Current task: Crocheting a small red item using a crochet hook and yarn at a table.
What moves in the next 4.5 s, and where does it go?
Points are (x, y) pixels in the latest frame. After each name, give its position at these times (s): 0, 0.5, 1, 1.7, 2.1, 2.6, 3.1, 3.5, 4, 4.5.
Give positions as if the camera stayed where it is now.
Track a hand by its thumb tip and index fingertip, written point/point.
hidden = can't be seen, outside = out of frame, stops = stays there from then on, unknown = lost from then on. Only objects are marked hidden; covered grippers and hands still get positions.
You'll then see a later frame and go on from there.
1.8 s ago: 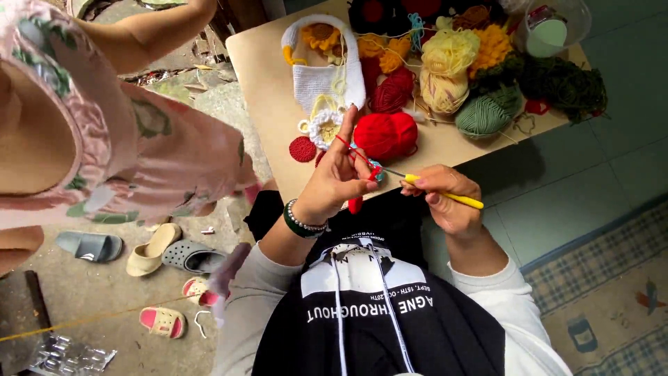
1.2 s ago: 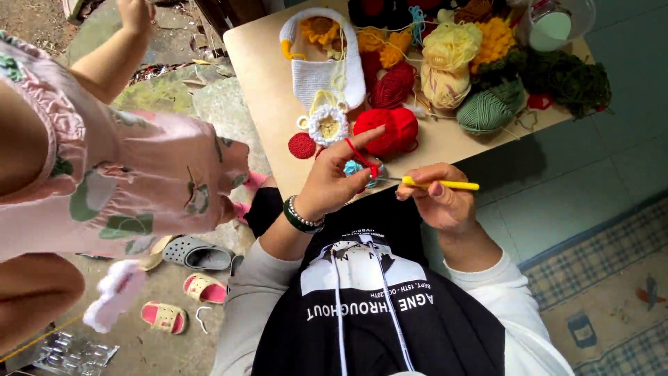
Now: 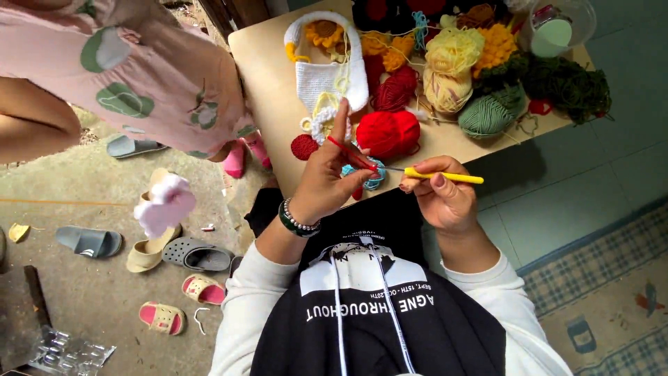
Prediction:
yellow-handled crochet hook: (436, 175) (421, 176) (432, 189) (438, 189) (426, 177) (438, 185) (423, 175) (433, 188) (435, 201) (430, 183)
small red crochet piece: (367, 173) (377, 162) (375, 181) (376, 176) (374, 167) (372, 178) (377, 162) (372, 179) stops
left hand: (377, 172)/(345, 104) (381, 165)/(317, 121) (387, 184)/(343, 107) (381, 179)/(362, 114) (381, 172)/(332, 118) (384, 176)/(340, 104) (384, 170)/(321, 133) (384, 181)/(346, 106) (377, 180)/(357, 112) (386, 188)/(375, 125)
right hand: (437, 176)/(420, 169) (417, 176)/(405, 162) (425, 198)/(414, 184) (433, 198)/(420, 188) (422, 177)/(410, 167) (434, 194)/(424, 182) (426, 179)/(413, 164) (428, 195)/(418, 184) (428, 211)/(414, 206) (433, 189)/(417, 176)

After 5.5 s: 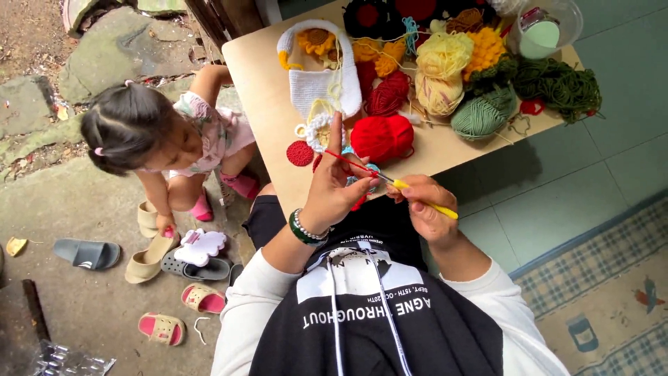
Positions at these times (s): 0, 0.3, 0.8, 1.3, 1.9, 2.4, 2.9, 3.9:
yellow-handled crochet hook: (417, 194) (431, 201) (431, 207) (422, 192) (427, 199) (447, 211) (442, 220) (453, 215)
small red crochet piece: (367, 187) (366, 191) (372, 191) (380, 191) (391, 191) (384, 193) (382, 195) (376, 195)
left hand: (380, 181)/(338, 117) (379, 192)/(362, 126) (381, 204)/(376, 134) (383, 185)/(344, 127) (395, 187)/(346, 124) (396, 197)/(375, 125) (391, 192)/(384, 127) (381, 186)/(392, 139)
right hand: (417, 206)/(404, 194) (424, 210)/(411, 205) (425, 216)/(410, 210) (419, 194)/(402, 183) (431, 206)/(419, 193) (442, 223)/(428, 212) (437, 226)/(420, 219) (448, 228)/(428, 217)

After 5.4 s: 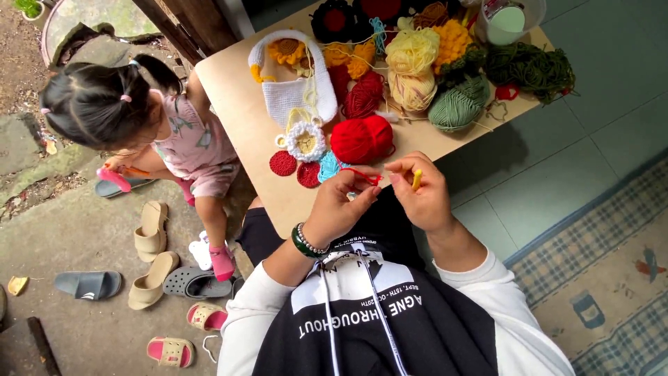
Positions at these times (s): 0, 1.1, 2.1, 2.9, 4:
yellow-handled crochet hook: (416, 181) (403, 159) (439, 188) (387, 179) (396, 173)
small red crochet piece: (372, 181) (373, 182) (361, 193) (362, 190) (367, 185)
left hand: (378, 190)/(379, 183) (377, 188)/(377, 178) (368, 168)/(366, 164) (374, 173)/(373, 169) (369, 181)/(370, 166)
right hand: (393, 172)/(387, 167) (372, 164)/(374, 164) (425, 179)/(397, 188) (376, 167)/(371, 165) (385, 172)/(380, 170)

